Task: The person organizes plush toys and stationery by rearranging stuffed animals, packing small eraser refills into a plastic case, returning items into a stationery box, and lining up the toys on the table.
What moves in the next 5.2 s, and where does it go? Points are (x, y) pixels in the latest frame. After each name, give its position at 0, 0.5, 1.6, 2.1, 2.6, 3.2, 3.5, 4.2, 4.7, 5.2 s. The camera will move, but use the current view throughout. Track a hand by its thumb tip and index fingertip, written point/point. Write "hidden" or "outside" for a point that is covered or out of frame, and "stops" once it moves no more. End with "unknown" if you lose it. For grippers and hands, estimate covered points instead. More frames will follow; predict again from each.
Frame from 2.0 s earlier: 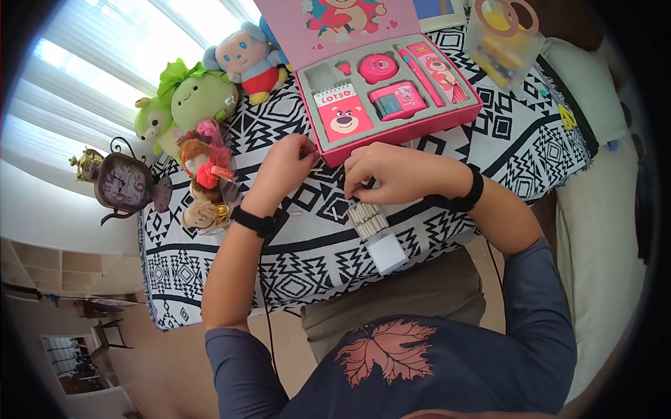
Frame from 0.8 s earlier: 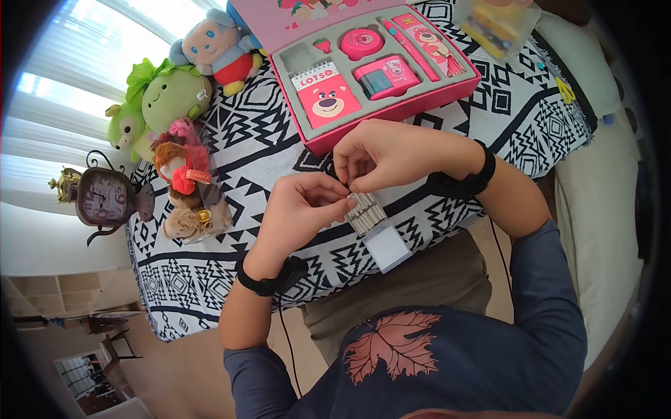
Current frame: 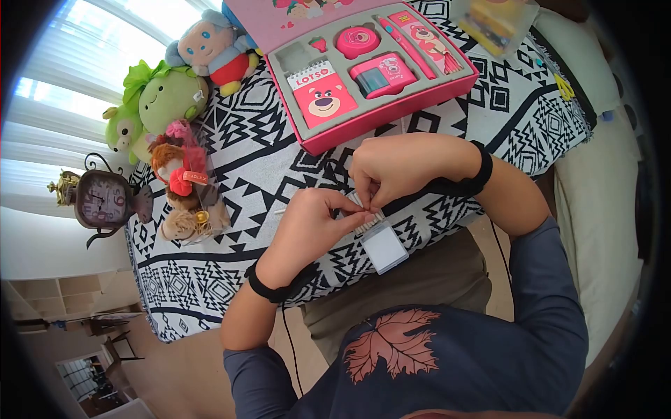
white eraser refill: (280, 212) hidden (276, 215) (298, 213) (322, 212) (336, 195) (351, 204) (358, 210) (364, 207) hidden
left hand: (364, 217)/(362, 209) (352, 211)/(354, 201) (277, 222)/(276, 209) (316, 220)/(314, 206) (322, 220)/(323, 207) (333, 204)/(333, 195) (346, 215)/(348, 208) (348, 213)/(353, 208) (353, 224)/(353, 215) (352, 225)/(356, 219)
right hand: (380, 208)/(375, 206) (380, 205)/(377, 200) (369, 211)/(367, 207) (379, 215)/(368, 209) (373, 216)/(367, 205) (341, 190)/(333, 184) (359, 208)/(347, 198) (366, 206)/(354, 198) (380, 201)/(372, 197) (380, 206)/(378, 199)

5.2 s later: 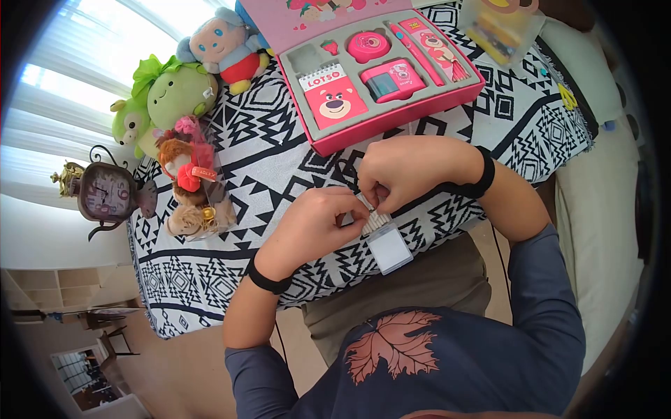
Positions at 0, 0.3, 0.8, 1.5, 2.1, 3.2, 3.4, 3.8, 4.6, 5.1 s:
small clear plastic eraser case: (380, 227) (380, 227) (380, 227) (374, 222) (367, 210) (291, 42) (298, 57) (297, 61) (293, 59) (291, 60)
white eraser refill: hidden (364, 211) (348, 194) hidden hidden hidden hidden hidden hidden hidden
left hand: (359, 226)/(363, 220) (360, 219)/(358, 213) (347, 198)/(337, 200) (344, 203)/(348, 192) (344, 206)/(350, 195) (356, 235)/(360, 206) (356, 236)/(361, 208) (359, 233)/(361, 208) (360, 220)/(359, 209) (358, 215)/(357, 211)
right hand: (386, 208)/(385, 201) (387, 209)/(387, 203) (373, 204)/(373, 198) (405, 267)/(388, 252) (362, 209)/(356, 190) (293, 34)/(295, 24) (293, 45)/(292, 41) (301, 53)/(294, 49) (323, 34)/(308, 39) outside

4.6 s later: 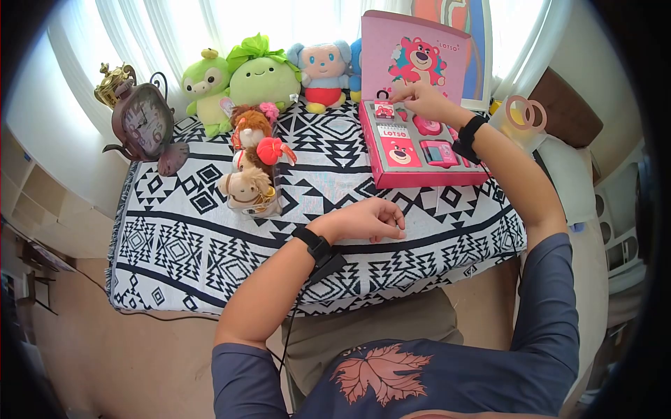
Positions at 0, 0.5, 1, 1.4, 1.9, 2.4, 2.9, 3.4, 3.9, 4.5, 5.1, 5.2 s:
translucent bag with ring handles: (519, 126) (519, 126) (519, 126) (519, 126) (519, 126) (519, 126) (518, 130) (518, 133) (504, 129) stops
clear plastic tray: (267, 183) (267, 183) (267, 183) (267, 183) (267, 183) (267, 183) (267, 183) (267, 183) (267, 183) (261, 181) (341, 169) (355, 164)
beige plush horse: (246, 186) (246, 186) (246, 186) (246, 186) (246, 186) (246, 186) (246, 186) (246, 186) (246, 186) (239, 188) (324, 173) (346, 166)
brown and white plush horse: (252, 130) (252, 130) (252, 130) (252, 130) (252, 130) (252, 130) (252, 130) (252, 130) (252, 130) (251, 129) (342, 120) (349, 117)
dark brown plush horse: (243, 112) (243, 112) (243, 112) (243, 112) (243, 112) (243, 112) (243, 112) (243, 112) (243, 112) (244, 112) (334, 101) (336, 97)
small pink plush toy: (268, 111) (268, 111) (268, 111) (268, 111) (268, 111) (268, 111) (268, 111) (268, 111) (268, 111) (268, 113) (358, 107) (358, 101)
left hand: (404, 237)/(399, 232) (403, 233)/(398, 233) (402, 228)/(396, 232) (402, 225)/(397, 229) (402, 226)/(397, 230) (403, 226)/(398, 231) (402, 227)/(398, 230) (402, 227)/(397, 229) (402, 224)/(397, 227) (259, 188)/(222, 170) (356, 191)/(325, 167) (369, 188)/(344, 162)
right hand: (406, 103)/(392, 101) (441, 56)/(443, 19) (464, 82)/(468, 62) (438, 191)/(444, 153) (443, 172)/(440, 149) (444, 168)/(438, 142) (503, 123)/(521, 101) (507, 154)/(517, 143) (489, 159)/(496, 142) (501, 167)/(495, 159) stops

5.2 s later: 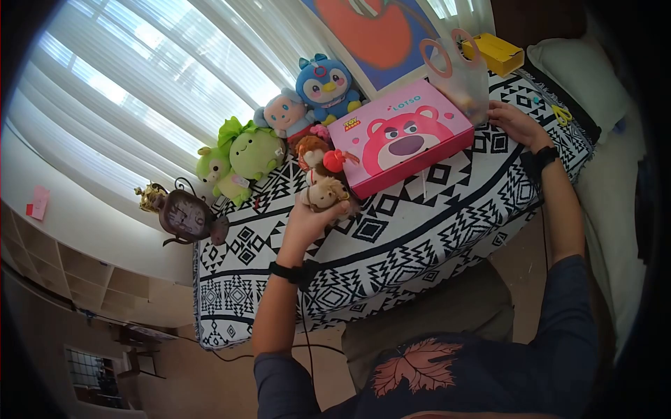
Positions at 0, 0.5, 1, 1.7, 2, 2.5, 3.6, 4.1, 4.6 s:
beige plush horse: (325, 194) (326, 195) (326, 192) (328, 194) (329, 198) (332, 205) stops
left hand: (344, 205)/(324, 191) (286, 189)/(295, 192) (298, 186)/(305, 194) (307, 191)/(308, 190) (310, 192)/(308, 190) (311, 196)/(310, 193) (313, 196)/(308, 185) stops
right hand: (489, 111)/(478, 107) (491, 105)/(482, 103) (468, 97)/(475, 108) (445, 110)/(450, 116) (444, 112)/(451, 118) (450, 109)/(455, 114) (454, 105)/(457, 112) stops

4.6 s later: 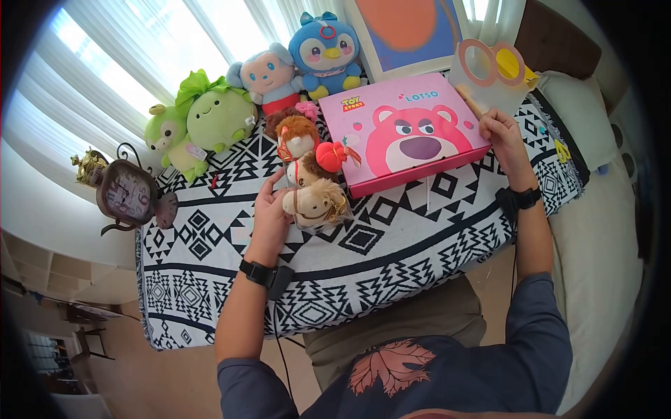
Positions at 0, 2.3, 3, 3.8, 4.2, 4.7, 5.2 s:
clear plastic tray: (322, 191) (322, 191) (310, 194) (263, 193) (217, 173) (174, 192) (179, 231)
beige plush horse: (316, 201) (316, 201) (289, 198) (287, 212) (246, 228) (244, 221) (244, 221)
brown and white plush horse: (298, 137) (300, 136) (276, 136) (267, 148) (240, 170) stops
dark brown plush horse: (281, 119) (282, 119) (263, 123) (249, 132) (239, 136) (303, 130) (303, 130)
small pink plush toy: (307, 110) (307, 110) (287, 109) (239, 129) (213, 142) (260, 143) (260, 143)
left hand: (293, 186)/(285, 169) (293, 186)/(286, 170) (284, 202)/(284, 199) (247, 201)/(282, 188) (228, 215)/(201, 189) (171, 230)/(171, 206) (156, 254)/(178, 248)

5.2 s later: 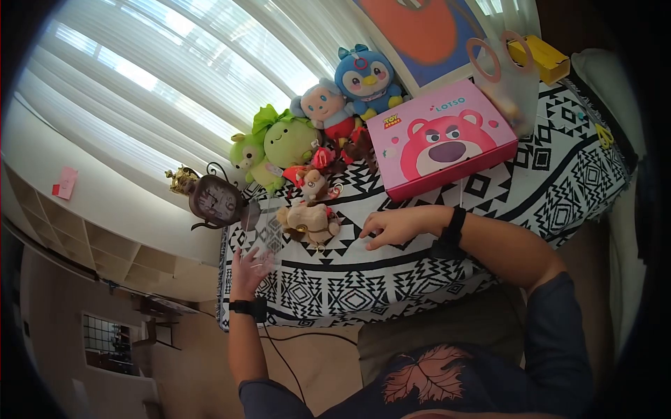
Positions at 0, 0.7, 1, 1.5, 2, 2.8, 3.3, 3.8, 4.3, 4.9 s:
pink Lotso stationery box: (441, 138) (441, 138) (441, 138) (439, 142) (436, 148) (416, 147) (394, 149) stops
translucent bag with ring handles: (505, 86) (505, 86) (505, 86) (505, 86) (505, 86) (505, 86) (502, 82) (512, 125) (387, 199) (423, 209)
left hand: (237, 247)/(257, 246) (368, 174)/(370, 171) (379, 177)/(383, 174) (380, 184)/(380, 171) (387, 181)/(385, 169) (388, 183)/(384, 169) (372, 183)/(374, 193) (412, 246)/(439, 246) (402, 254)/(431, 221) (422, 255)/(436, 230)
right hand: (367, 249)/(364, 238) (383, 242)/(381, 242) (449, 203)/(443, 192) (501, 162)/(508, 128) (499, 117)/(510, 83) (421, 103)/(423, 96) (522, 94)/(529, 83) (496, 55)/(512, 63) (416, 254)/(421, 245) (425, 251)/(408, 226)

